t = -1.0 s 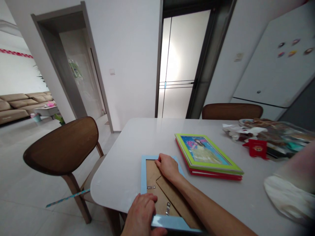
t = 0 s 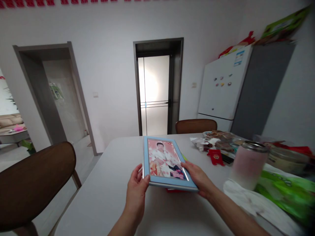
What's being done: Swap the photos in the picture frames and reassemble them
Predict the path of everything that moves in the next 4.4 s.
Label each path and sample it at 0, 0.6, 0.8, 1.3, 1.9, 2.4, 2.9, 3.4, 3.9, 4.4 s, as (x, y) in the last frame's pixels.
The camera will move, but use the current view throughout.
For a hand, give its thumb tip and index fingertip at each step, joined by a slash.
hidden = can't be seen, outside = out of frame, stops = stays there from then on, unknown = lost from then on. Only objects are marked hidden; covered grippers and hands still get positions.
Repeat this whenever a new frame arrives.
light blue picture frame: (165, 161) (176, 163) (164, 162) (133, 157) (125, 159) (125, 159) (125, 159) (128, 171) (141, 221) (139, 220)
lime green picture frame: (185, 159) (178, 171) (165, 168) (134, 162) (134, 160) stops
red picture frame: (176, 189) (181, 179) (167, 177) (135, 169) hidden hidden (135, 170) stops
pink portrait photo: (165, 159) (176, 162) (163, 161) (133, 155) (125, 158) (125, 158) (125, 158) (128, 170) hidden hidden
left hand: (149, 172)/(142, 163) (168, 181)/(165, 171) (156, 183)/(153, 170) unknown
right hand: (180, 161)/(174, 162) (193, 167)/(190, 172) (179, 170)/(174, 170) (148, 160)/(145, 160) (136, 167)/(138, 145) (143, 156)/(138, 171) (136, 160)/(136, 175) (134, 190)/(130, 183) (162, 201)/(154, 192) (162, 215)/(158, 198)

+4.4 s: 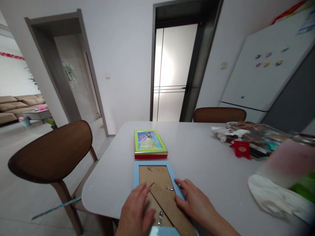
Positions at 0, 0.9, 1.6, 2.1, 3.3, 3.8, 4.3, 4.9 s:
light blue picture frame: (158, 195) (159, 196) (157, 194) (158, 197) (159, 195) (157, 192) (161, 193) (174, 194)
brown backing board with stand: (158, 195) (158, 194) (156, 192) (156, 195) (161, 194) (160, 191) (161, 191) (152, 186)
white wiping cloth: (279, 198) (279, 198) (279, 198) (279, 198) (253, 174) (263, 184) (276, 196) (276, 196)
left hand: (151, 212)/(151, 190) (138, 200)/(136, 180) (136, 203)/(135, 180) (136, 202)/(135, 180) (136, 197)/(134, 180) (137, 197)/(135, 179) (140, 197)/(138, 179) (140, 183)/(139, 176)
right hand: (178, 194)/(174, 179) (143, 196)/(141, 194) (157, 205)/(153, 200) (150, 173)/(148, 168) (274, 183)/(265, 177) unknown

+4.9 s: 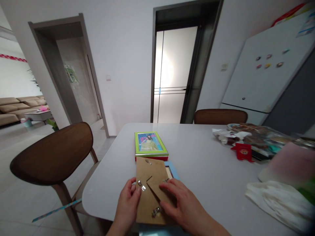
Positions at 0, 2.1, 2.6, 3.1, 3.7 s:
brown backing board with stand: (153, 191) (125, 190) stops
pink portrait photo: hidden (156, 187) (149, 182) (171, 187) (172, 192)
cream printed paper insert: hidden (150, 202) (146, 199) (164, 206) (158, 191)
white wiping cloth: (279, 203) (248, 201) (267, 203) (289, 205) (289, 205)
left hand: (141, 186)/(140, 179) (143, 184)/(141, 181) (136, 189)/(133, 189) (154, 199)/(152, 196) (159, 202)/(154, 195)
right hand: (165, 200)/(159, 188) (258, 203)/(249, 193) unknown

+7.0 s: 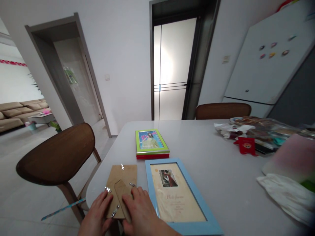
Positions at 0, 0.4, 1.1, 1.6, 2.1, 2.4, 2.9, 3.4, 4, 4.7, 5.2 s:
light blue picture frame: (175, 193) (175, 193) (165, 191) (165, 192) (163, 193) (163, 192) (162, 191) (162, 191) (163, 191) (165, 192) (192, 181)
brown backing board with stand: (121, 191) (167, 194) (164, 190) (164, 190) (162, 191) (162, 190) (161, 190) (161, 190) (163, 189) (164, 190) (188, 175)
left hand: (105, 214)/(112, 196) (161, 223)/(160, 203) (161, 235)/(157, 220) (160, 235)/(158, 219) outside/(157, 220) outside/(157, 220) outside/(158, 218) outside/(159, 220) (160, 235)/(159, 220) outside/(165, 220) (202, 229)/(189, 216)
right hand: (124, 225)/(123, 201) (195, 218)/(179, 201) (180, 184)/(175, 183) (180, 184)/(175, 185) (162, 170)/(158, 169) (156, 165)/(156, 168) (154, 167)/(154, 169) (150, 188)/(148, 191) (174, 218)/(165, 218) (184, 197)/(176, 188) (186, 195)/(174, 194)

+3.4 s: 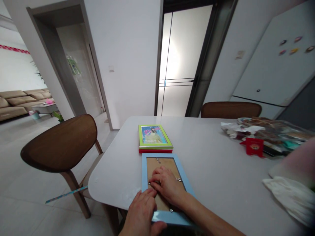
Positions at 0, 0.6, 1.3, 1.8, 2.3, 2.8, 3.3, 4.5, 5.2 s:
light blue picture frame: (164, 185) (166, 185) (167, 186) (198, 177) (213, 169) (206, 169) (212, 171) stops
lime green picture frame: (154, 136) (154, 136) (154, 136) (154, 136) (154, 136) (154, 136) (153, 137) (158, 190) (157, 187)
brown backing board with stand: (164, 184) (165, 183) (167, 184) (191, 170) hidden hidden hidden (158, 188) (157, 185)
pink portrait photo: hidden hidden hidden hidden (213, 167) (206, 168) (211, 170) stops
left hand: (161, 230)/(160, 211) (160, 226)/(159, 211) (167, 231)/(166, 212) (209, 225)/(194, 211) (198, 189)/(194, 167) (180, 178)/(173, 163) (148, 158)/(145, 156) (181, 235)/(186, 208) (139, 195)/(138, 178)
right hand: (151, 181)/(149, 183) (176, 211)/(167, 210) (187, 192)/(179, 182) (191, 191)/(177, 189) (234, 172)/(227, 165) (221, 165)/(219, 158) (154, 152)/(152, 149) (179, 192)/(176, 175) (170, 174)/(165, 175)

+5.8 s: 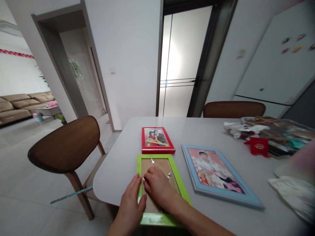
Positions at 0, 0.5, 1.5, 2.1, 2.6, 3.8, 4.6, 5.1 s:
brown backing board with stand: (161, 186) (162, 185) (164, 185) (147, 178) (120, 183) (112, 186) stops
off-white paper insert: hidden hidden hidden (167, 175) (167, 175) (120, 182) (120, 183) (153, 172)
left hand: (141, 196)/(142, 178) (144, 195)/(144, 177) (143, 194)/(143, 177) (136, 178)/(136, 173) (110, 182)/(106, 173) (120, 199)/(117, 185) (145, 214)/(146, 188) (147, 178)/(149, 171)
right hand: (145, 180)/(145, 183) (155, 164)/(154, 162) (166, 200)/(159, 187) (164, 182)/(159, 171) (183, 183)/(178, 172) (183, 184)/(179, 173) (150, 180)/(146, 171) (165, 172)/(159, 171)

